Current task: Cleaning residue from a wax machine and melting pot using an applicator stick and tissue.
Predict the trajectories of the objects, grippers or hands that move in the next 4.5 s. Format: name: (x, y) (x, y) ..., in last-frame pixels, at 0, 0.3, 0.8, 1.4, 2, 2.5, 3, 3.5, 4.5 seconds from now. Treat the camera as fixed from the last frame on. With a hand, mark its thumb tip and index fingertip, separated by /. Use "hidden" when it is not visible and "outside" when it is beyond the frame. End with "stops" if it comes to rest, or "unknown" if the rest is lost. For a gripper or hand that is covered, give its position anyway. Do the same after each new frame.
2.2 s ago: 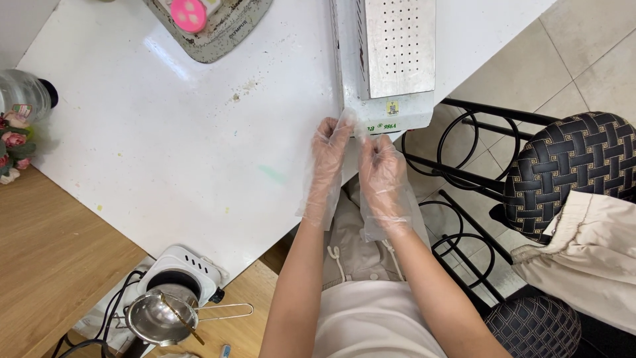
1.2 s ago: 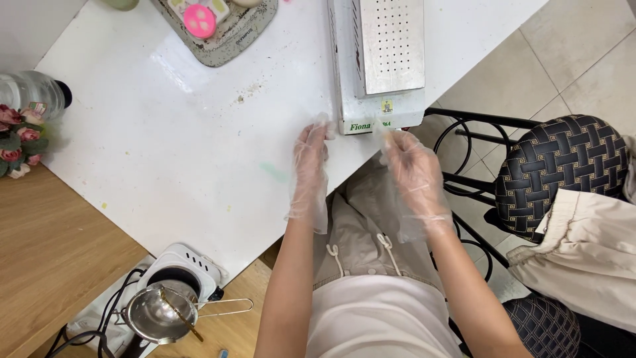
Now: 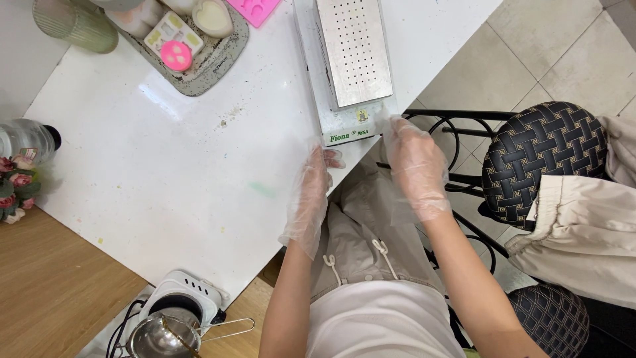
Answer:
small white tissue: (388, 124) (360, 130) (373, 126) (354, 132) (350, 129) (354, 125) (376, 120) (346, 125) (343, 124)
right hand: (386, 132)/(387, 124) (362, 137)/(366, 131) (367, 137)/(372, 128) (354, 144)/(355, 136) (354, 145)/(353, 133) (361, 138)/(360, 128) (374, 133)/(373, 125) (358, 144)/(355, 126) (357, 141)/(353, 127)

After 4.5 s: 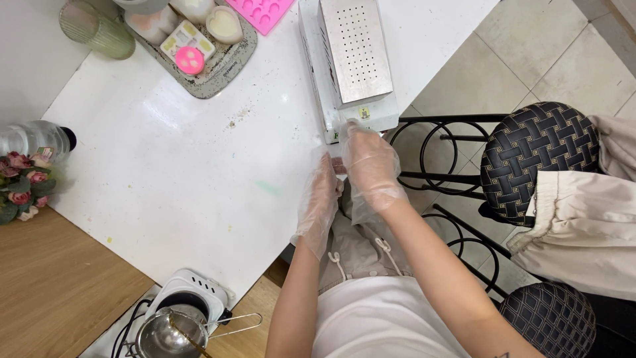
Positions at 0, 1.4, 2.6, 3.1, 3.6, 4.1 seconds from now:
small white tissue: (349, 125) (356, 121) (385, 118) (335, 127) (372, 120) (347, 120)
left hand: (323, 154)/(345, 163) (315, 159)/(338, 167) (329, 151)/(352, 164) (316, 148)/(333, 146) (317, 150)/(342, 153) (313, 152)/(337, 155)
right hand: (363, 141)/(358, 128) (352, 143)/(348, 129) (377, 145)/(379, 122) (348, 154)/(344, 128) (371, 137)/(374, 123) (350, 147)/(348, 121)

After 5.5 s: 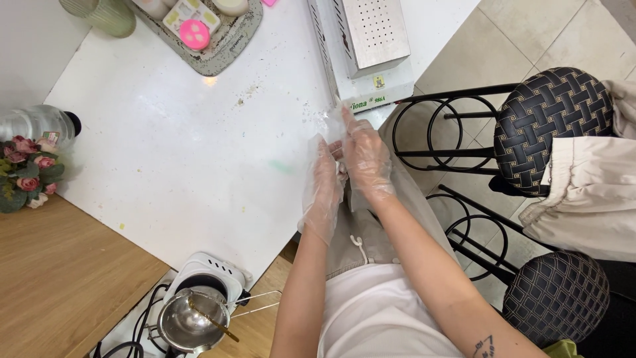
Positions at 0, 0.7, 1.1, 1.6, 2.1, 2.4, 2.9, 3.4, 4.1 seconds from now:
small white tissue: (342, 106) (350, 105) (350, 106) (338, 106) (344, 116) (408, 103) (417, 79) (400, 94) (379, 115)
left hand: (319, 141)/(344, 142) (319, 142)/(343, 145) (318, 144)/(341, 146) (313, 141)/(338, 144) (306, 142)/(330, 146) (305, 142)/(329, 145) (311, 140)/(334, 145) (318, 141)/(340, 147) (333, 148)/(353, 153)
right hand: (355, 134)/(348, 107) (363, 126)/(358, 107) (361, 133)/(354, 109) (344, 134)/(342, 111) (348, 140)/(345, 119) (402, 122)/(404, 105) (416, 93)/(416, 79) (397, 113)/(398, 91) (389, 135)/(381, 110)

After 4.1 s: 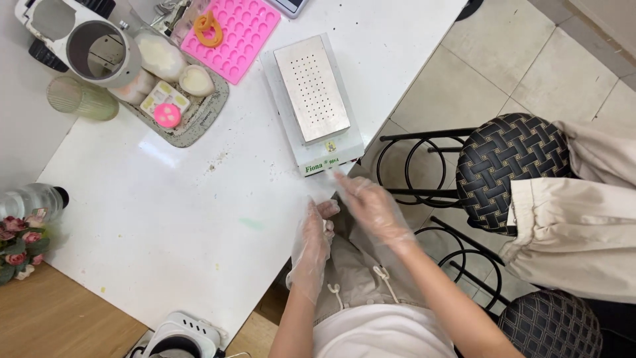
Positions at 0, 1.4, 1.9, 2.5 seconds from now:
small white tissue: (335, 173) (385, 159) (381, 150) (383, 153)
left hand: (310, 199)/(330, 202) (374, 175)/(383, 177) stops
right hand: (346, 189)/(335, 169) (407, 163)/(387, 156) (401, 152)/(385, 143) (406, 164)/(387, 152)

